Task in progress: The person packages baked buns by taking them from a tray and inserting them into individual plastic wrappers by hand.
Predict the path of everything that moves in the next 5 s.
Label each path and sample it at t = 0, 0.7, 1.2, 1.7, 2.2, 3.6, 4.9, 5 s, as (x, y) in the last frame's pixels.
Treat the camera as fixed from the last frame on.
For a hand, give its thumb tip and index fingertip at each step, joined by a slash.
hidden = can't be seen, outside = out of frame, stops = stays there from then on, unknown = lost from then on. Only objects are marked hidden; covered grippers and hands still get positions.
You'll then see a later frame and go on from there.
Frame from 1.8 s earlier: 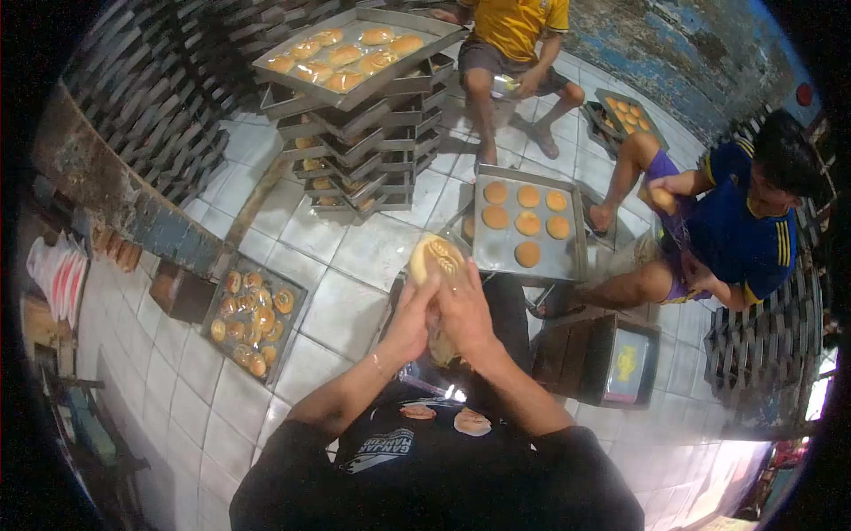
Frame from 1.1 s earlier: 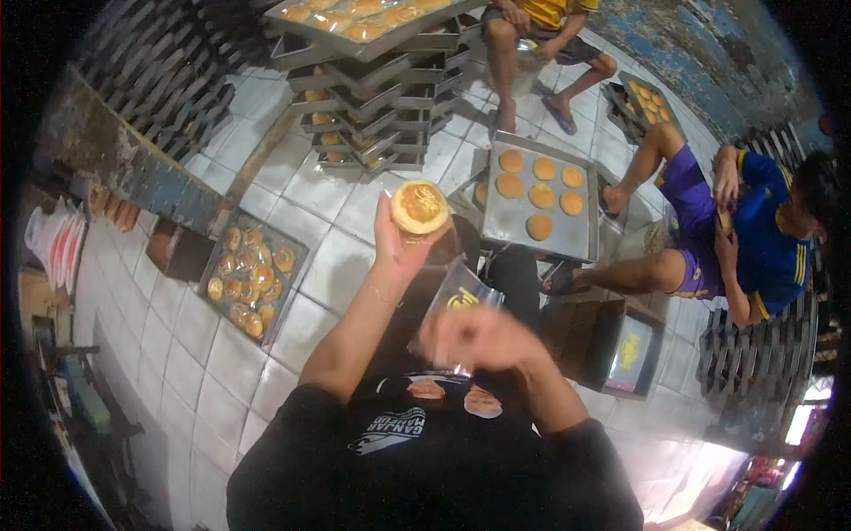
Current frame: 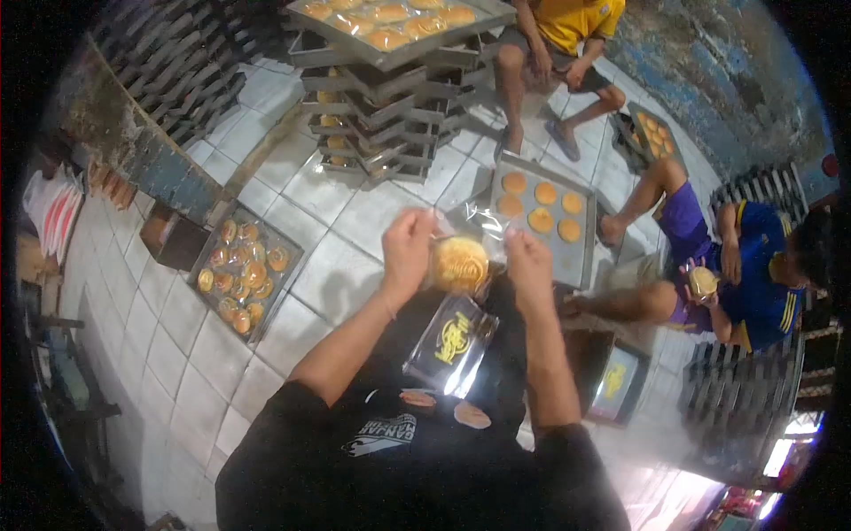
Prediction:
round baked bun: (460, 263) (516, 241) (506, 234) stops
round baked bun: (541, 219) (541, 219) (541, 219) (541, 219) (534, 217) (464, 261) (426, 215) (430, 220)
clear printed plastic wrapper: (464, 247) (515, 242) (506, 234) stops
clear printed plastic wrapper: hidden hidden (473, 313) (454, 257) (457, 251) (456, 239) (425, 222) (430, 228)
stack of printed plastic wrappers: (451, 341) (451, 341) (461, 343) (453, 324) stops
left hand: (431, 214)/(434, 227) (460, 278)/(454, 248) (465, 338)/(475, 326) (445, 251)/(447, 260) (445, 245)/(446, 253) (449, 223)/(476, 230) (392, 202)/(434, 192) (394, 206)/(437, 198)
right hand: (508, 235)/(504, 252) (517, 265)/(540, 247) (511, 334)/(511, 319) (548, 223)/(550, 227) (532, 219)/(541, 217) (463, 313)/(461, 280) (442, 326)/(455, 325) (446, 301)/(458, 302)

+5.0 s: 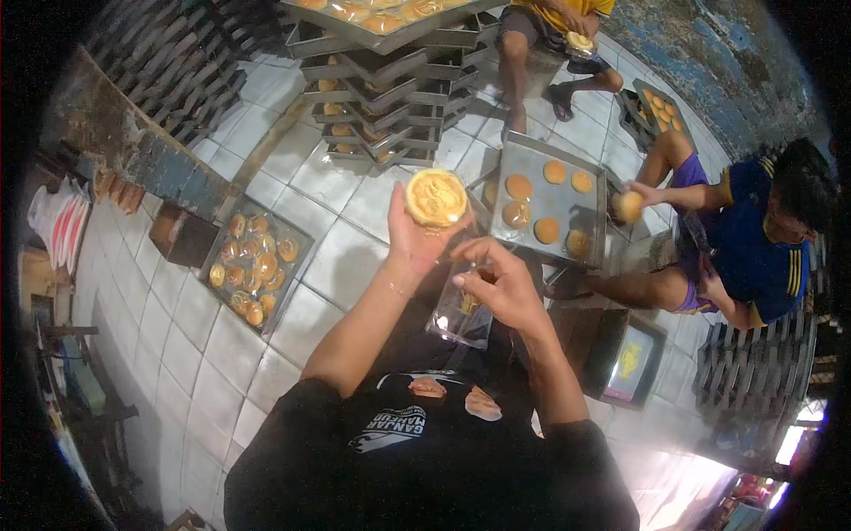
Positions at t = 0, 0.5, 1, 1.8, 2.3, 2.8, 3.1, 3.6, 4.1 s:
round baked bun: (436, 198) (442, 203) (433, 209) (468, 246) (465, 240) (491, 253) (435, 237) (251, 247) (364, 282)
clear printed plastic wrapper: (436, 206) (441, 213) (435, 219) (468, 238) (466, 226) (492, 254) (438, 237) (252, 247) (364, 282)
left hand: (399, 185)/(442, 176) (406, 188)/(451, 184) (393, 194)/(437, 186) (447, 212)/(468, 219) (428, 185)/(432, 200) (445, 221)/(451, 227) (394, 220)/(409, 215) (228, 253)/(238, 241) (303, 276)/(287, 269)
right hand: (454, 277)/(466, 278) (453, 267)/(461, 248) (480, 272)/(486, 256) (497, 227)/(499, 216) (513, 205)/(507, 221) (492, 263)/(498, 250) (425, 278)/(423, 239) (518, 269)/(528, 252) (514, 265)/(531, 254)

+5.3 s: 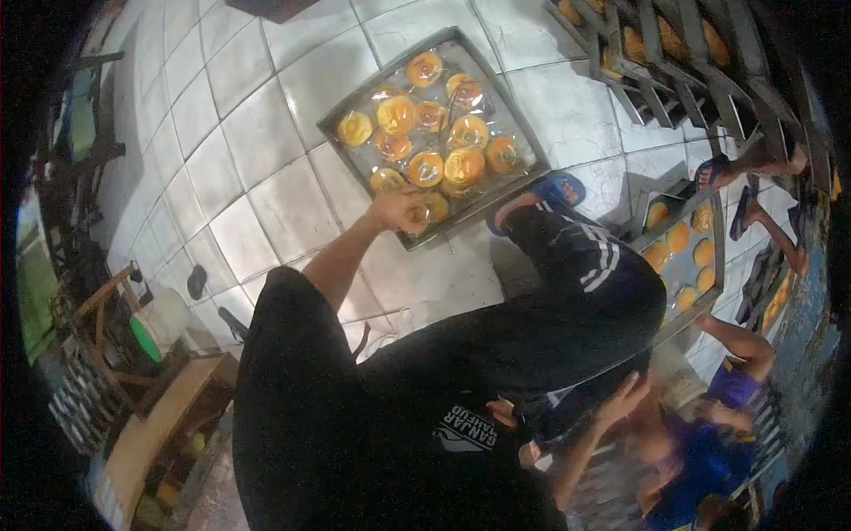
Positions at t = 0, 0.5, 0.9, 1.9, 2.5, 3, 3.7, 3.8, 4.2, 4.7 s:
clear printed plastic wrapper: hidden hidden hidden hidden hidden (562, 404) (644, 451) (669, 425) (659, 337) (658, 339)
stack of printed plastic wrappers: (587, 381) (587, 381) (587, 381) (576, 416) (549, 398) (532, 376) stops
left hand: (420, 215)/(423, 203) (455, 149)/(447, 147) (526, 157)/(521, 155) (583, 436)/(593, 416) (557, 406)/(600, 398) (539, 402)/(523, 393) (625, 462)/(632, 428) (670, 423)/(674, 387) (666, 323)/(661, 323) (668, 320)/(660, 327)
right hand: (637, 375)/(649, 368) (633, 379)/(647, 372) (636, 381)/(648, 375) (616, 466)/(636, 438) (564, 443)/(606, 443) (526, 419)/(546, 410) (606, 465)/(625, 465) (634, 456)/(652, 448) (660, 297)/(658, 299) (657, 300)/(663, 300)

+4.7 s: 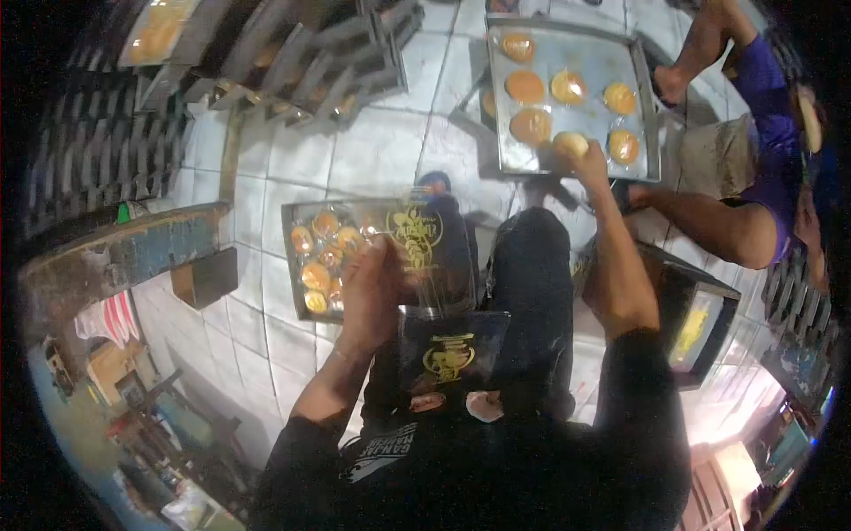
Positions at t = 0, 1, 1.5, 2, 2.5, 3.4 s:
round baked bun: (570, 146) (407, 312) (401, 247) (387, 199) (361, 220) (437, 234)
clear printed plastic wrapper: (423, 246) (423, 211) (432, 189) (413, 175) (387, 198) (450, 215)
left hand: (376, 241)/(396, 245) (342, 325)/(389, 311) (355, 317)/(360, 258) (301, 239)/(349, 215) (290, 264)/(326, 238) (335, 325)/(352, 318)
right hand: (563, 150)/(579, 138) (414, 377)/(385, 377) (403, 351)/(370, 325) (401, 520)/(403, 510) (397, 471)/(411, 458) (460, 320)/(466, 334)

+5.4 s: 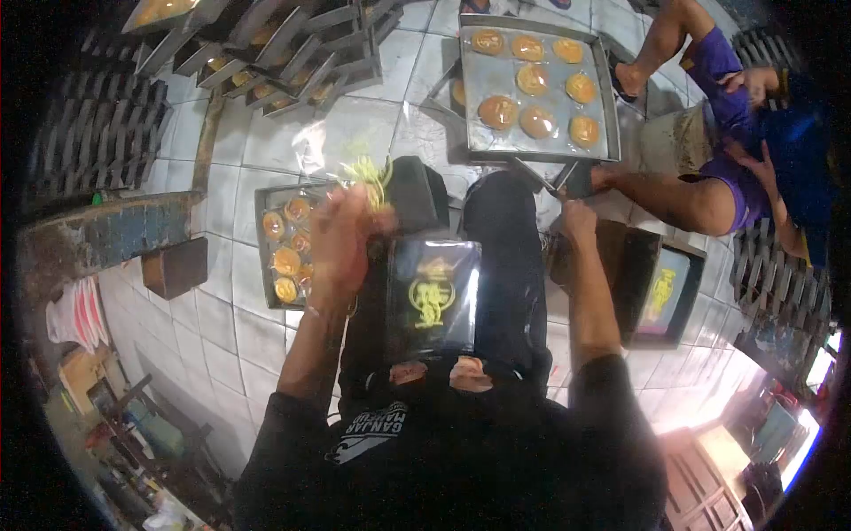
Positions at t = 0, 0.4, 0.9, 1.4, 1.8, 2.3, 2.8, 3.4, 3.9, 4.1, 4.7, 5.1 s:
round baked bun: hidden hidden (535, 158) (541, 137) (459, 176) (413, 169) (405, 134) (408, 137) (410, 142) (386, 149) (447, 196) (433, 215)
clear printed plastic wrapper: (356, 173) (346, 229) (327, 237) (381, 176) (399, 132) (401, 147) (406, 137) (407, 150) (415, 150) (390, 158) (442, 176) (427, 196)
metal baking tray of buns: (536, 88) (537, 90) (499, 60) (499, 60) (499, 60) (499, 60) (499, 60) (499, 60) (499, 60) (499, 60) (499, 60) hidden
left hand: (355, 188)/(368, 191) (369, 177)/(382, 182) (365, 186)/(369, 181) (378, 191)/(390, 190) (347, 168)/(355, 164) (340, 213)/(377, 198) (315, 192)/(339, 161) (304, 186)/(357, 162) (310, 186)/(354, 158) (280, 208)/(320, 177) (326, 201)/(354, 209) (325, 218)/(352, 223)
right hand: (559, 190)/(564, 186) (575, 148)/(573, 146) (536, 142)/(553, 145) (581, 157)/(577, 131) (416, 295)/(421, 246) (375, 295)/(355, 264) (374, 287)/(345, 261) (351, 317)/(363, 312) (365, 350)/(380, 348) (397, 318)/(397, 296) (389, 244)/(403, 232) (381, 265)/(399, 259)

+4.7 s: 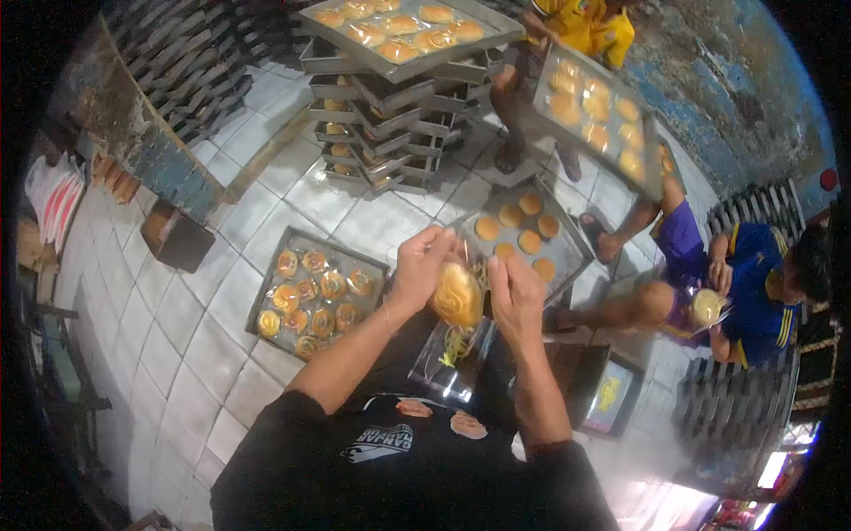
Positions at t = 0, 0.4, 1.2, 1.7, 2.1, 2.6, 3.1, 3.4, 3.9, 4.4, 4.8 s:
round baked bun: (456, 295) (439, 306) (522, 287) (529, 289) stops
round baked bun: (505, 252) (505, 252) (505, 252) (505, 252) (505, 252) (505, 252) (501, 257) (537, 239) (489, 289) (455, 264) (462, 243)
clear printed plastic wrapper: (457, 279) (441, 290) (522, 287) (529, 289) stops
clear printed plastic wrapper: hidden hidden hidden (479, 350) (463, 335) (435, 265) (440, 261) (453, 248) (480, 269) (455, 261) (463, 252)
left hand: (448, 233)/(459, 246) (436, 245)/(445, 257) (465, 299)/(466, 270) (459, 362)/(475, 346) (441, 370)/(447, 362) (424, 260)/(427, 267) (423, 253)/(426, 256) (435, 241)/(439, 247) (471, 249)/(488, 257) (454, 251)/(453, 230) (427, 224)/(471, 227)
right hand: (491, 260)/(492, 261) (474, 275)/(480, 279) (535, 303)/(555, 291) (496, 366)/(502, 353) (552, 307)/(545, 309) (511, 254)/(514, 254) (497, 258)/(510, 257) (540, 242)/(539, 238) (497, 310)/(501, 292) (464, 296)/(466, 262) (449, 309)/(453, 304)

